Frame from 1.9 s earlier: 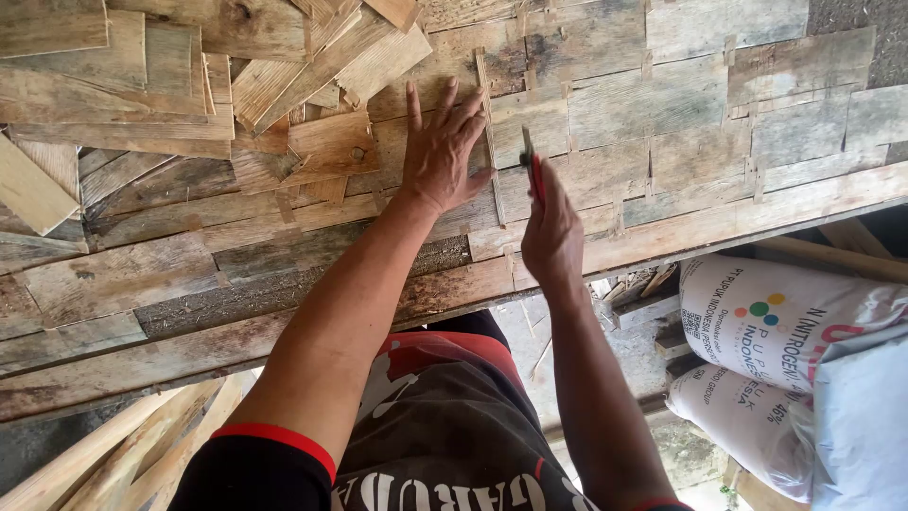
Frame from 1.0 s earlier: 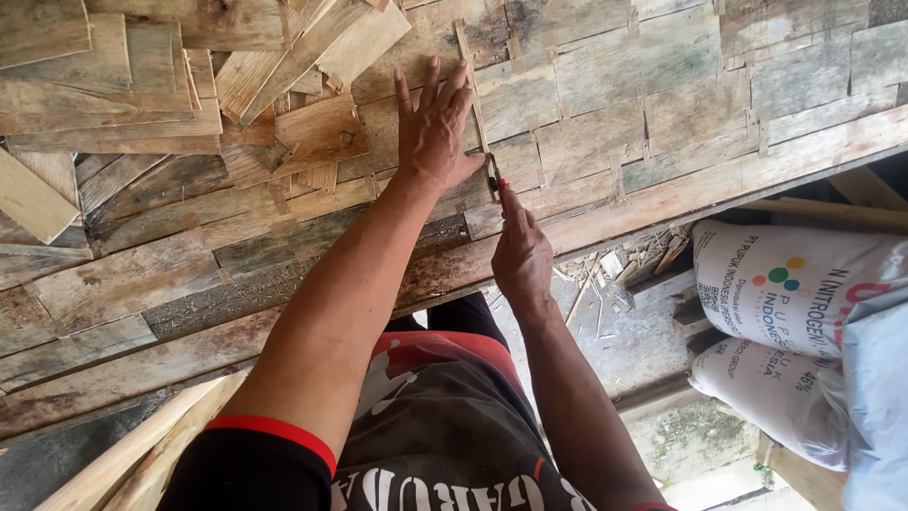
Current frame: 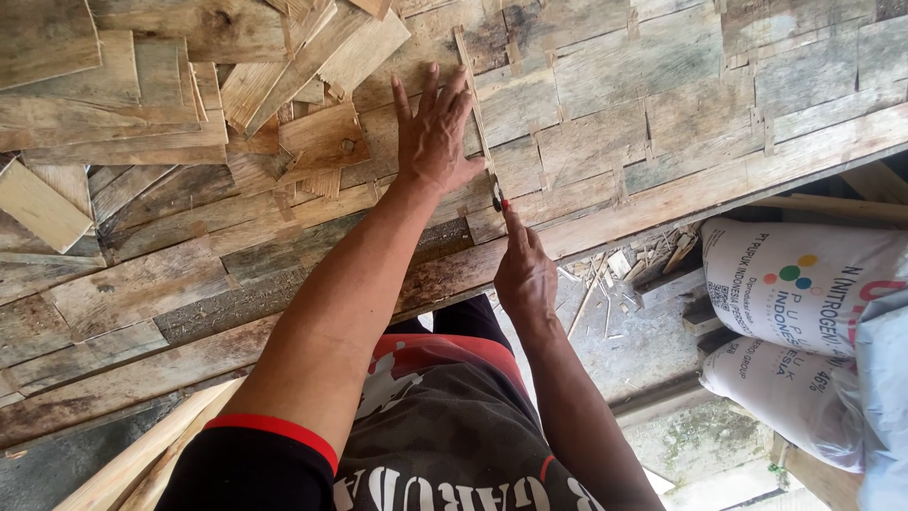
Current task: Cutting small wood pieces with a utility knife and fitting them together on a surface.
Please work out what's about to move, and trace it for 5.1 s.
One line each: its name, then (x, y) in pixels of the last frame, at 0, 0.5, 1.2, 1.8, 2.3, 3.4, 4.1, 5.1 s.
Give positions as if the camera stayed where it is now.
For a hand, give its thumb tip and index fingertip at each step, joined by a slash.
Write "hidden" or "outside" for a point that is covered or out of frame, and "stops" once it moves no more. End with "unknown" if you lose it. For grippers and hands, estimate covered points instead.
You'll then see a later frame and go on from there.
red utility knife: (504, 203) (509, 209) (515, 215) (537, 229) (497, 61) (480, 61) (484, 76) (477, 90)
right hand: (520, 246)/(513, 203) (522, 252)/(516, 212) (526, 259)/(518, 221) (531, 268)/(536, 240) (502, 111)/(492, 73) (502, 117)/(492, 89) (501, 139)/(502, 105) (503, 150)/(498, 112)

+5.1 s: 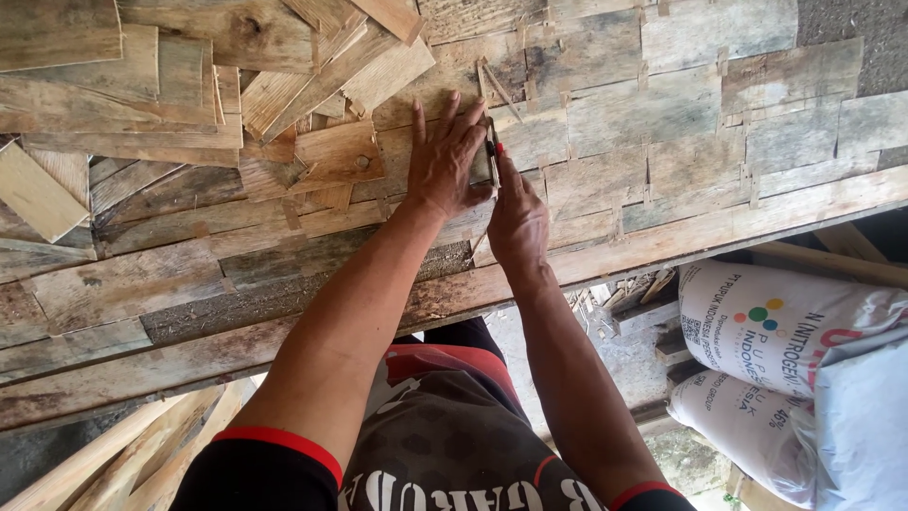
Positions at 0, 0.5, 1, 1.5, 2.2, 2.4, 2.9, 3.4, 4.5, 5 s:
red utility knife: (498, 150) (498, 163) (507, 191) (600, 141) stops
long thin wood strip: (491, 159) (492, 148) (492, 147) (488, 148) (477, 147) (483, 158) (447, 144) (315, 198) (229, 293) (251, 298)
short wood sliver: (502, 91) (502, 91) (502, 91) (502, 91) (508, 65) hidden hidden hidden hidden hidden
left hand: (491, 198)/(478, 122) (494, 199)/(482, 117) (489, 195)/(482, 115) (497, 136)/(466, 125) (473, 135)/(474, 136) (485, 152)/(480, 146) (433, 106)/(422, 108) (304, 183)/(290, 192) (212, 293)/(213, 297) (235, 299)/(235, 301)
right hand: (506, 184)/(505, 148) (509, 200)/(508, 159) (521, 223)/(516, 191) (582, 183)/(597, 133) (528, 73)/(536, 76) (596, 45)/(604, 30) (521, 151)/(523, 145) (467, 213)/(463, 211) (448, 232)/(444, 229) (512, 328)/(513, 311)

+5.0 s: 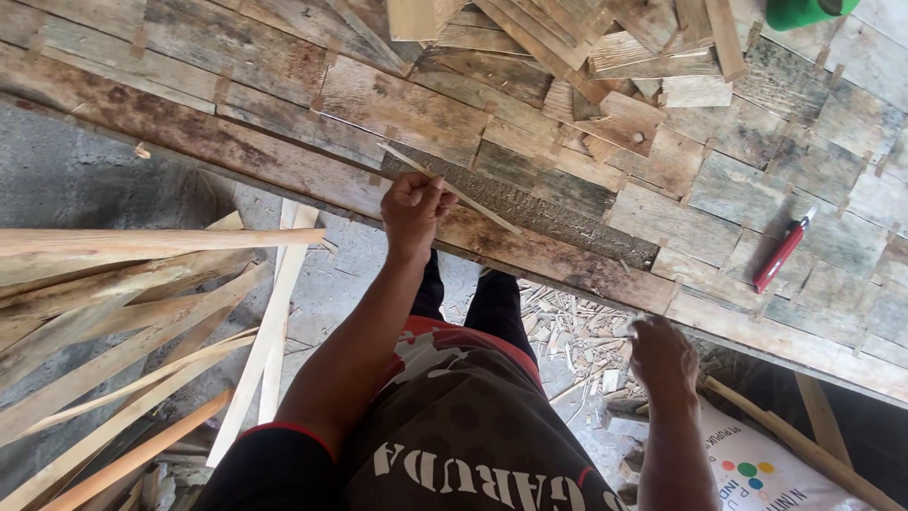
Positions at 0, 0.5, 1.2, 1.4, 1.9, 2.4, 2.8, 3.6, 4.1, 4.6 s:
long thin wood strip: (450, 189) (438, 194) (412, 193) (428, 188) (409, 193) (345, 191) (282, 136) (281, 126) (297, 130) (302, 127)
left hand: (439, 180)/(434, 182) (422, 185)/(421, 189) (388, 174)/(386, 180) (389, 172)/(388, 177) (358, 176)/(362, 176) (265, 168)/(293, 178) (232, 151)/(208, 123) (237, 137)/(233, 110) stops
right hand: (624, 345)/(627, 333) (517, 238)/(515, 235) (529, 237)/(528, 245) (523, 261)/(534, 267) (475, 215)/(472, 205) (407, 208)/(406, 201) (361, 158)/(358, 153) (348, 146)/(349, 143) (378, 151)/(375, 142) (382, 151)/(390, 153)

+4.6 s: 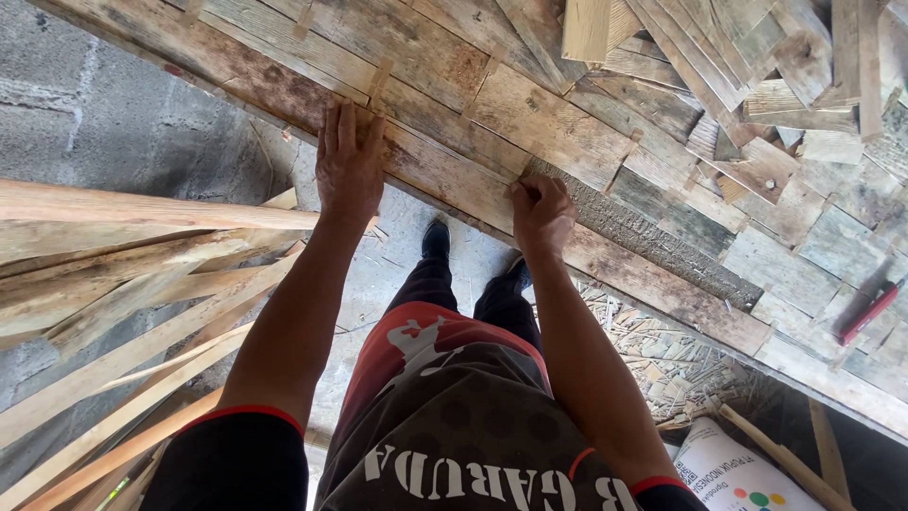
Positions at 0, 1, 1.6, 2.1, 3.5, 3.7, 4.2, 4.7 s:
long thin wood strip: (443, 148) (444, 147) (441, 148) (425, 139) (448, 162) (456, 162) (476, 148) (476, 148)
left hand: (380, 142)/(382, 112) (377, 144)/(376, 108) (378, 142)/(376, 107) (375, 141)/(372, 105) (429, 183)/(422, 144) (435, 182)/(430, 142) (478, 201)/(472, 151) (502, 223)/(493, 177)
right hand: (515, 185)/(522, 189) (512, 205)/(512, 183) (514, 213)/(511, 184) (450, 216)/(473, 167) (484, 228)/(525, 189) (470, 229)/(503, 182) (572, 349)/(602, 321) (679, 376)/(717, 378)

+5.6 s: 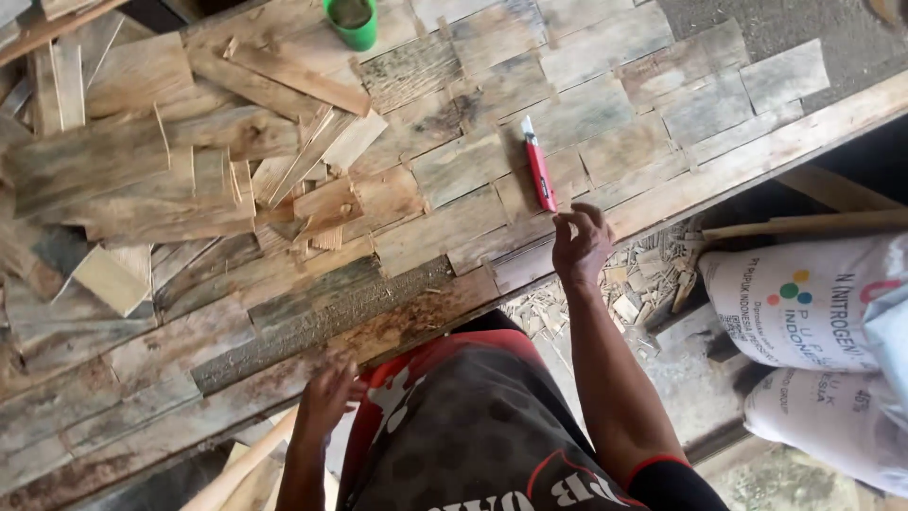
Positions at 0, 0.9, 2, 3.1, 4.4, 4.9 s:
small piece of brown tape: hidden (778, 39) (657, 72) (356, 15) (360, 18) (344, 9)
left hand: (353, 363)/(360, 376) (494, 267)/(496, 272) (552, 145)/(552, 154) (347, 12)/(345, 14) (348, 19)/(323, 7) (336, 3)/outside
right hand: (560, 216)/(562, 214) (790, 47)/(787, 34) (689, 70)/(686, 64) (370, 9)/(371, 3) (375, 9)/outside (373, 43)/(346, 2)

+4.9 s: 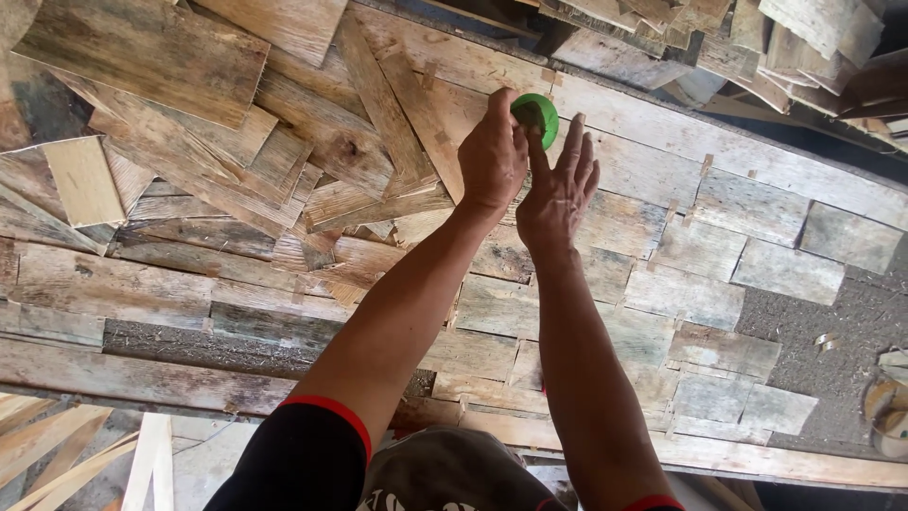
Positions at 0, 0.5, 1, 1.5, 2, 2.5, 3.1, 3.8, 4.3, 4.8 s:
small piece of brown tape: (524, 131) (498, 237) (342, 379) (179, 435) outside outside outside outside outside outside
left hand: (519, 120)/(509, 90) (480, 237)/(458, 216) (321, 394)/(297, 380) (166, 447)/(140, 440) outside outside outside outside stops
right hand: (526, 169)/(529, 126) (508, 242)/(509, 236) (356, 370)/(357, 369) (190, 426)/(198, 421) outside outside outside outside outside outside

